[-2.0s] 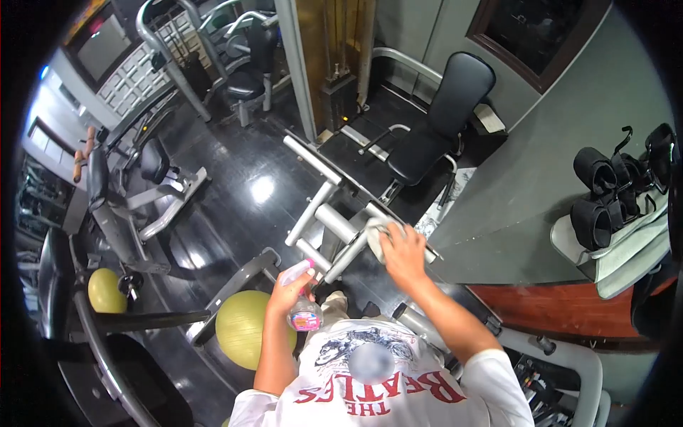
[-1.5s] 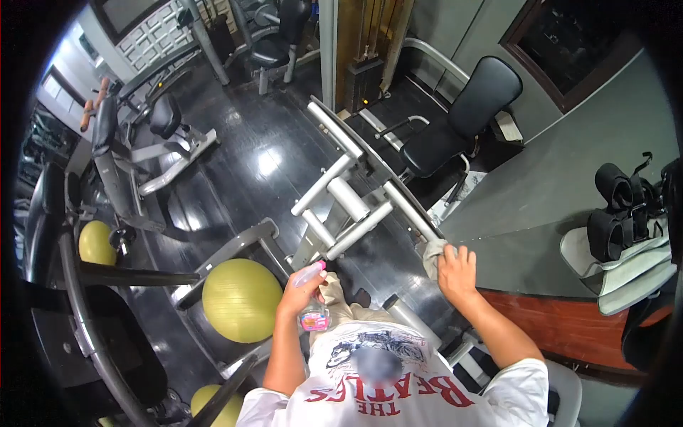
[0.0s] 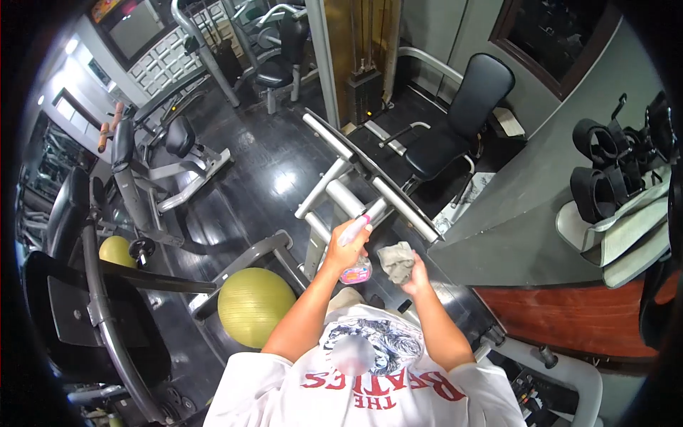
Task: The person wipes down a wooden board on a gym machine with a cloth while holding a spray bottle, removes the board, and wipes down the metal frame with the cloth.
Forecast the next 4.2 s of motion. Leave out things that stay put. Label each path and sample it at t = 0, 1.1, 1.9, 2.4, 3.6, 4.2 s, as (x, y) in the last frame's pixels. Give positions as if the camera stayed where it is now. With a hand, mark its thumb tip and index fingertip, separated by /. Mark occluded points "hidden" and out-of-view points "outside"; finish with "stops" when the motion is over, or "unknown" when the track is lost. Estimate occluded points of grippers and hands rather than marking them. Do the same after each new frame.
clear spray bottle with pink nozzle: (355, 256) (303, 268) (285, 282) (279, 281) (275, 274) (281, 273)
grey cleaning cloth: (396, 262) (378, 221) (376, 190) (364, 188) (400, 218) (423, 269)
left hand: (370, 229)/(369, 226) (315, 244)/(315, 250) (285, 254)/(290, 258) (279, 257)/(286, 260) (278, 250)/(283, 255) (284, 249)/(290, 253)
right hand: (412, 251)/(397, 248) (384, 208)/(382, 205) (372, 214)/(371, 201) (363, 210)/(366, 203) (402, 241)/(400, 231) (428, 266)/(424, 263)

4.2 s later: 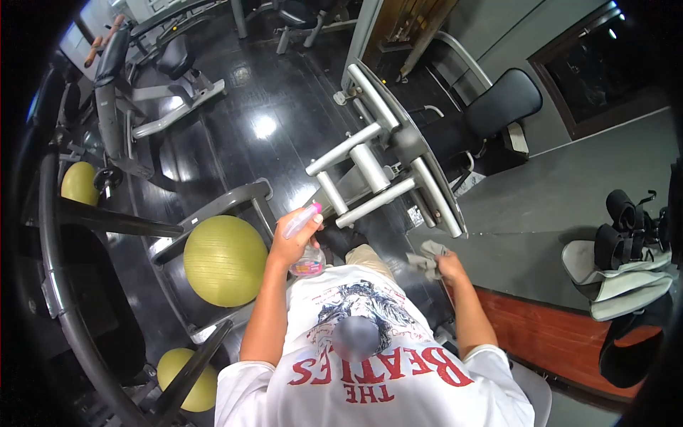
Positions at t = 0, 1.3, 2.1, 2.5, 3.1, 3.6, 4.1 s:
clear spray bottle with pink nozzle: (306, 246) (324, 260) (323, 257) (312, 259) (300, 268) (299, 264) (304, 266)
grey cleaning cloth: (429, 258) (401, 232) (395, 185) (356, 212) (354, 209) (345, 221) (379, 196)
left hand: (318, 217)/(319, 222) (349, 232)/(339, 241) (344, 229)/(337, 238) (327, 230)/(323, 236) (311, 237)/(311, 239) (311, 232)/(310, 238) (318, 236)/(316, 242)
right hand: (435, 257)/(430, 252) (413, 223)/(398, 218) (388, 203)/(389, 185) (369, 230)/(357, 211) (357, 225)/(350, 213) (355, 235)/(345, 219) (376, 218)/(377, 196)

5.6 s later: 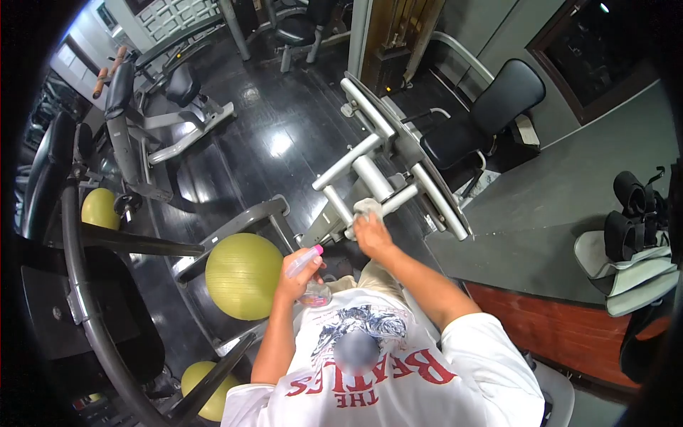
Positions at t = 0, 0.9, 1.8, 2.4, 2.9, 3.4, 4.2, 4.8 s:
clear spray bottle with pink nozzle: (312, 282) (301, 281) (283, 277) (281, 285) (289, 290) (286, 278) (285, 276) (294, 305)
grey cleaning cloth: (366, 209) (350, 219) (351, 222) (353, 220) hidden hidden (390, 177) (396, 168)
left hand: (318, 258)/(320, 260) (306, 257)/(308, 262) (286, 256)/(290, 258) (287, 262)/(290, 265) (298, 266)/(299, 271) (291, 255)/(294, 257) (287, 252)/(291, 252) (294, 283)/(296, 282)
right hand: (360, 231)/(358, 221) (353, 214)/(357, 215) (354, 214)/(355, 212) (357, 222)/(361, 217) (359, 215)/(361, 214) (357, 211)/(358, 209) (393, 191)/(396, 190) (396, 187)/(396, 186)

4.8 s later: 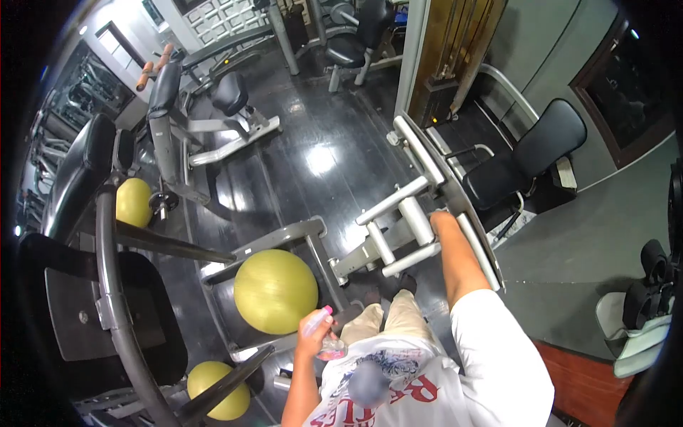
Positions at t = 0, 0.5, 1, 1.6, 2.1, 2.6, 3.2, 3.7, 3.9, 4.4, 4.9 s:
clear spray bottle with pink nozzle: (327, 338) (331, 321) (341, 300) (364, 328) (375, 354) (371, 360) (360, 341) (368, 347) (368, 347) (358, 346) (354, 346)
grey cleaning cloth: (440, 211) (440, 217) (426, 272) (423, 275) (415, 293) (410, 279) (419, 272) (432, 258) (396, 293) (421, 263) (439, 254)
left hand: (330, 318)/(331, 316) (334, 298)/(335, 297) (347, 277)/(347, 278) (375, 304)/(373, 304) (381, 335)/(376, 333) (373, 340)/(370, 339) (361, 316)/(361, 319) (366, 321)/(365, 325) (366, 321)/(367, 323) (351, 321)/(354, 322) (350, 318)/(352, 320)
right hand: (438, 230)/(437, 228) (434, 232)/(436, 230) (453, 268)/(448, 260) (436, 259)/(434, 255) (420, 281)/(413, 287) (412, 271)/(422, 263) (418, 266)/(431, 263) (432, 254)/(439, 259) (403, 276)/(407, 271) (425, 257)/(431, 260) (446, 249)/(445, 246)

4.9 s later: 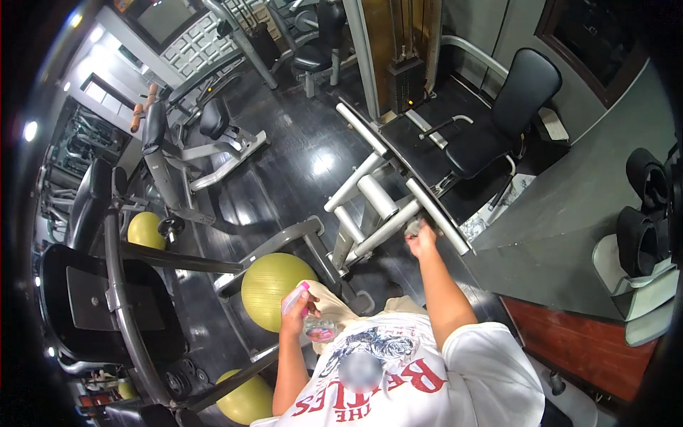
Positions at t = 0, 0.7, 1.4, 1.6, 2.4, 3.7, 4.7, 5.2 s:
clear spray bottle with pink nozzle: (314, 319) (322, 319) (333, 317) (328, 321) (329, 307) (318, 320) (315, 308) (305, 314)
grey cleaning cloth: (413, 227) (413, 225) (387, 249) (397, 262) (413, 235) (410, 232) (341, 262) (338, 220)
left hand: (304, 292)/(311, 295) (321, 294)/(323, 298) (332, 293)/(337, 297) (326, 297)/(331, 302) (328, 287)/(331, 289) (314, 295)/(319, 298) (311, 288)/(316, 288) (299, 295)/(306, 298)
right hand: (419, 221)/(417, 218) (411, 222)/(411, 219) (389, 240)/(397, 238) (401, 249)/(402, 246) (419, 224)/(415, 224) (411, 226)/(408, 225) (343, 256)/(348, 250) (349, 224)/(349, 215)

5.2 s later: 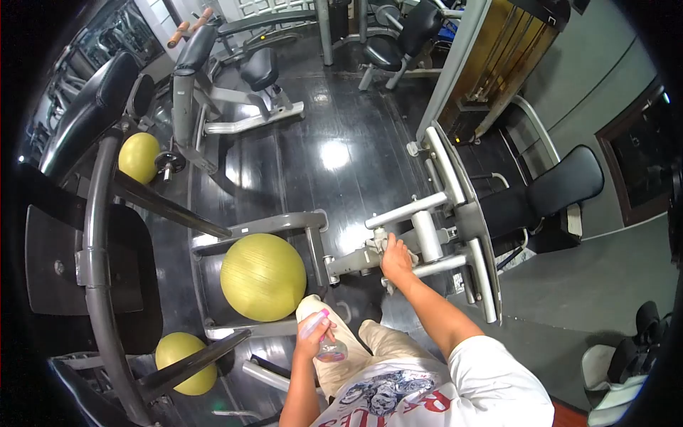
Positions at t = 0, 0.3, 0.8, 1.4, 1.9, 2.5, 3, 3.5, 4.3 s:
clear spray bottle with pink nozzle: (326, 341) (326, 342) (333, 331) (315, 341) (321, 337) (328, 348) (325, 362) (330, 360) (383, 325)
grey cleaning cloth: (379, 243) (379, 237) (378, 245) (382, 271) (385, 269) (383, 270) (377, 255) (375, 245) (435, 277)
left hand: (326, 320)/(330, 322) (324, 322)/(327, 324) (333, 310)/(336, 309) (306, 321)/(312, 325) (313, 315)/(318, 318) (324, 326)/(327, 328) (320, 341)/(325, 342) (326, 340)/(330, 337) (404, 298)/(397, 303)
right hand: (389, 252)/(392, 243) (383, 231)/(390, 231) (373, 250)/(393, 238) (386, 264)/(398, 261) (378, 266)/(391, 263) (384, 273)/(383, 267) (389, 258)/(384, 247) (386, 254)/(380, 243) (447, 288)/(445, 270)

